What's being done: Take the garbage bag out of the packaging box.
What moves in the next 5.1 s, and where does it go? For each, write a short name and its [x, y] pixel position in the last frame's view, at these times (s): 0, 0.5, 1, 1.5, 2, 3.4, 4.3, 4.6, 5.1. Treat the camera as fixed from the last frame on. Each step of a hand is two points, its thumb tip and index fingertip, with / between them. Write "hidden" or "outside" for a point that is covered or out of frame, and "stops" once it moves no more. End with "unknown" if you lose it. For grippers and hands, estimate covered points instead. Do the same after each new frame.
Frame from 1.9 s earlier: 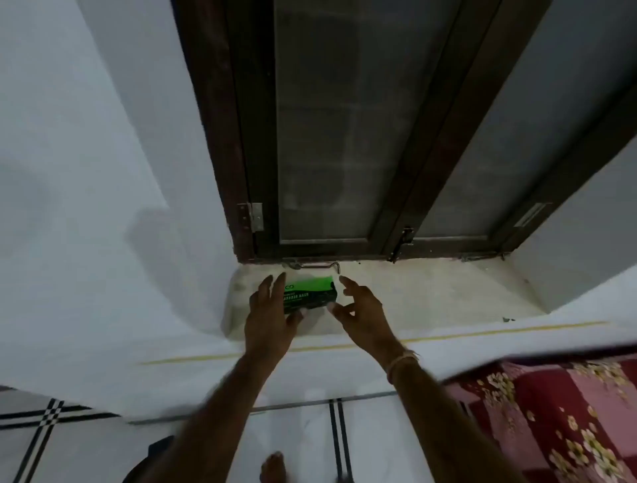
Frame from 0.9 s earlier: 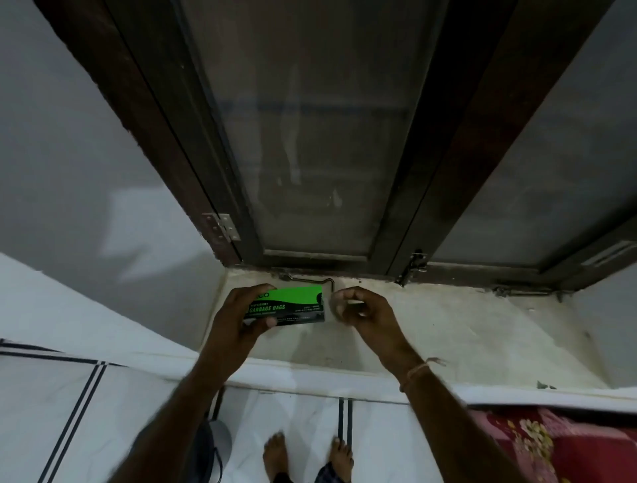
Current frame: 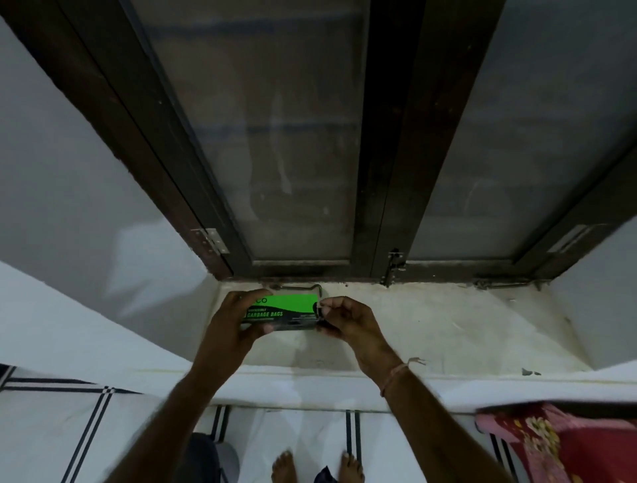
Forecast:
green and black garbage bag box: [282, 310] [276, 320] [263, 315] stops
roll of black garbage bags: hidden [321, 301] [275, 322] [267, 334] [260, 340] [268, 340] [270, 338] [283, 338] [277, 339]
single black garbage bag: hidden hidden hidden [294, 324] [292, 335] [297, 335] [313, 336] [314, 333] [320, 336]
left hand: [270, 325]/[267, 295] [261, 335]/[260, 301] [271, 303]/[283, 294] [254, 314]/[275, 310] [250, 309]/[274, 309] [261, 308]/[284, 307] [264, 309]/[288, 309] [268, 314]/[287, 309] [266, 316]/[289, 311]
right hand: [326, 312]/[321, 306] [345, 304]/[341, 302] [276, 315]/[276, 317] [302, 317]/[292, 316] [300, 302]/[290, 306] [279, 298]/[274, 303] [304, 306]/[301, 305] [307, 293]/[293, 301] [308, 306]/[303, 305]

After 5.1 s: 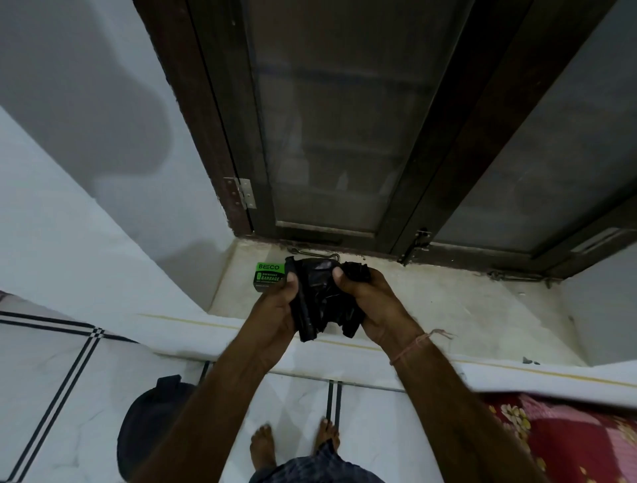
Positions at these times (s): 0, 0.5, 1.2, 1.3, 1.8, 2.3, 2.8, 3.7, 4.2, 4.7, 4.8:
green and black garbage bag box: [273, 276] [273, 276] [273, 276] [273, 276] [273, 276] [273, 276] [273, 276] [273, 276] [292, 279] [315, 288] [313, 285]
roll of black garbage bags: [301, 299] [307, 302] [308, 305] [307, 303] [307, 305] [307, 316] [299, 307] [311, 298] [346, 286] [352, 292] hidden
single black garbage bag: [343, 302] [344, 303] [344, 306] [346, 305] [343, 307] [345, 319] [349, 319] [351, 341] [370, 326] [360, 322] [354, 321]
left hand: [293, 275]/[314, 273] [298, 277]/[319, 273] [295, 281]/[315, 277] [293, 277]/[316, 276] [300, 281]/[319, 277] [302, 284]/[326, 283] [287, 277]/[303, 284] [300, 278]/[308, 273] [303, 294]/[282, 258] [313, 299]/[310, 268] [314, 299]/[308, 268]
right hand: [335, 271]/[329, 270] [325, 270]/[317, 269] [325, 275]/[318, 274] [327, 277]/[323, 276] [335, 268]/[319, 274] [326, 281]/[320, 288] [340, 277]/[336, 288] [350, 278]/[329, 311] [370, 294]/[364, 288] [355, 295]/[350, 285] [352, 290]/[354, 283]

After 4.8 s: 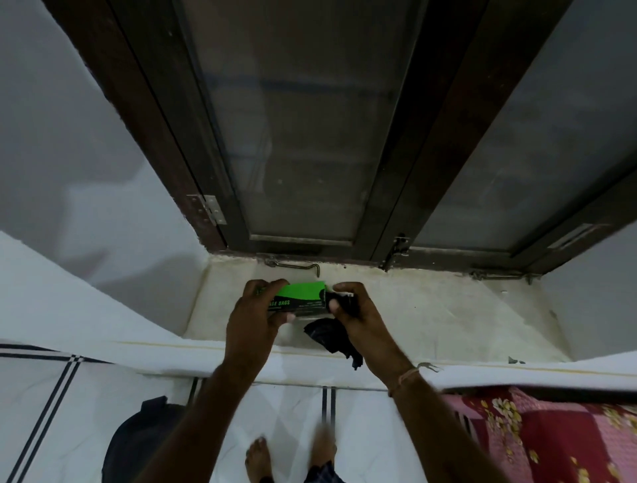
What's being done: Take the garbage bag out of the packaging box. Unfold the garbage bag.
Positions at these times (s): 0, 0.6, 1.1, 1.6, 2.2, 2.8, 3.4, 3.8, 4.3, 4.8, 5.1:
green and black garbage bag box: [293, 299] [287, 299] [282, 304] [284, 309] [278, 293] [270, 295] stops
single black garbage bag: [335, 336] [337, 338] [336, 335] [336, 338] [316, 336] [260, 410] outside outside hidden hidden hidden
left hand: [293, 315]/[285, 282] [283, 315]/[272, 284] [277, 320]/[269, 286] [281, 324]/[276, 292] [264, 306]/[255, 270] [265, 395]/[258, 388] outside outside unknown
right hand: [332, 303]/[333, 295] [331, 300]/[326, 287] [321, 302]/[321, 285] [321, 305]/[322, 296] [300, 305]/[308, 287] [268, 345]/[247, 367] outside outside unknown

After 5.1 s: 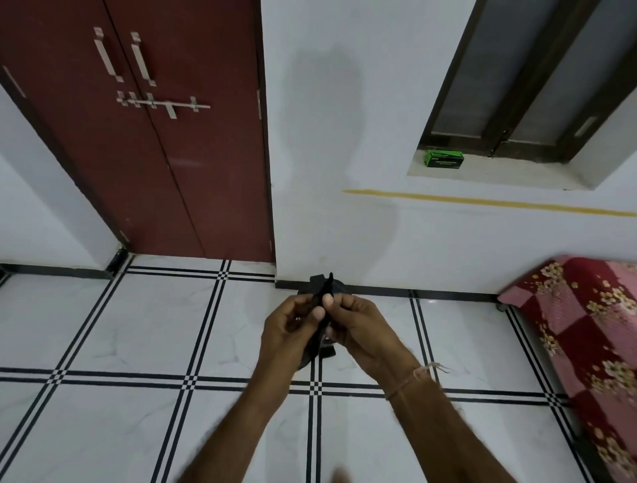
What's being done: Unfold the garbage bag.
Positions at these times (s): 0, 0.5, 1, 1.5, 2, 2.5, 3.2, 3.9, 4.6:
single black garbage bag: [320, 324] [337, 331] [363, 317] [395, 314] [374, 320] [368, 319] [347, 306] [388, 137] [350, 255]
left hand: [324, 311]/[326, 302] [315, 289]/[321, 286] [320, 265]/[347, 276] [385, 293]/[388, 291] [383, 299]/[371, 292] [351, 287]/[361, 293] [301, 284]/[321, 292] [338, 146]/[343, 153] [297, 275]/[304, 282]
right hand: [321, 299]/[318, 310] [361, 275]/[351, 281] [375, 250]/[378, 276] [369, 245]/[377, 264] [373, 272]/[369, 293] [385, 277]/[385, 288] [403, 270]/[394, 284] [426, 152]/[416, 168] [377, 287]/[378, 296]

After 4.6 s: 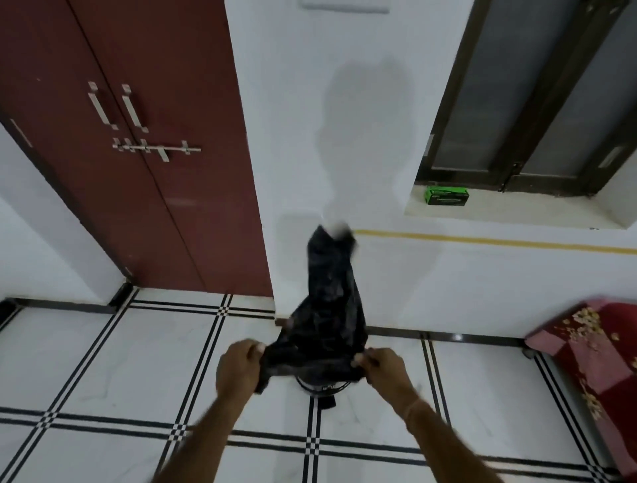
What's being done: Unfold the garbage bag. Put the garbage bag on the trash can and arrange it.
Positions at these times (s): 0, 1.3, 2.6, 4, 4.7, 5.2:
single black garbage bag: [323, 319] [308, 328] [324, 327] [320, 339] [322, 349] [322, 351]
left hand: [261, 342]/[268, 352] [269, 336]/[273, 325] [295, 328]/[301, 330] [285, 344]/[288, 344] [291, 350]/[294, 356] [295, 365]/[295, 366]
right hand: [355, 358]/[355, 370] [344, 332]/[350, 310] [338, 328]/[352, 311] [350, 339]/[348, 331] [356, 359]/[356, 362] [362, 368]/[358, 368]

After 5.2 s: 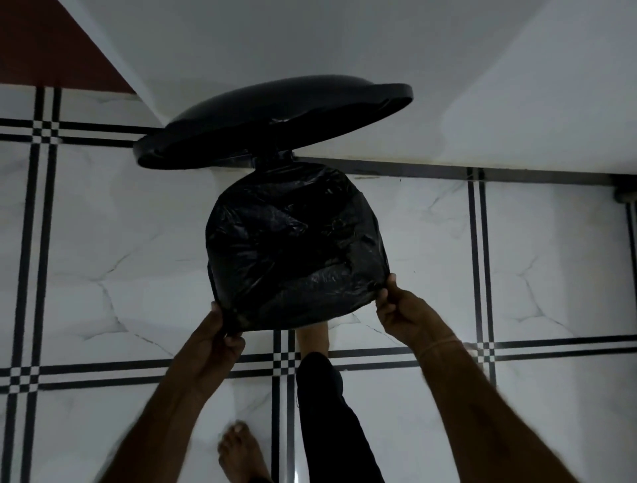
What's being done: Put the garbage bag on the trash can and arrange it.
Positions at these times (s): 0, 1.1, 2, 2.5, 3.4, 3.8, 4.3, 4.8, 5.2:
single black garbage bag: [297, 249] [293, 245] [274, 261] [286, 261] [295, 245] stops
left hand: [225, 299]/[226, 301] [210, 228]/[219, 234] [206, 212]/[215, 238] [208, 209]/[212, 239] [219, 227]/[230, 229] [221, 271]/[231, 278] [242, 306]/[251, 298] [244, 310]/[250, 305] [252, 320]/[256, 307]
right hand: [387, 277]/[382, 281] [362, 198]/[358, 199] unknown

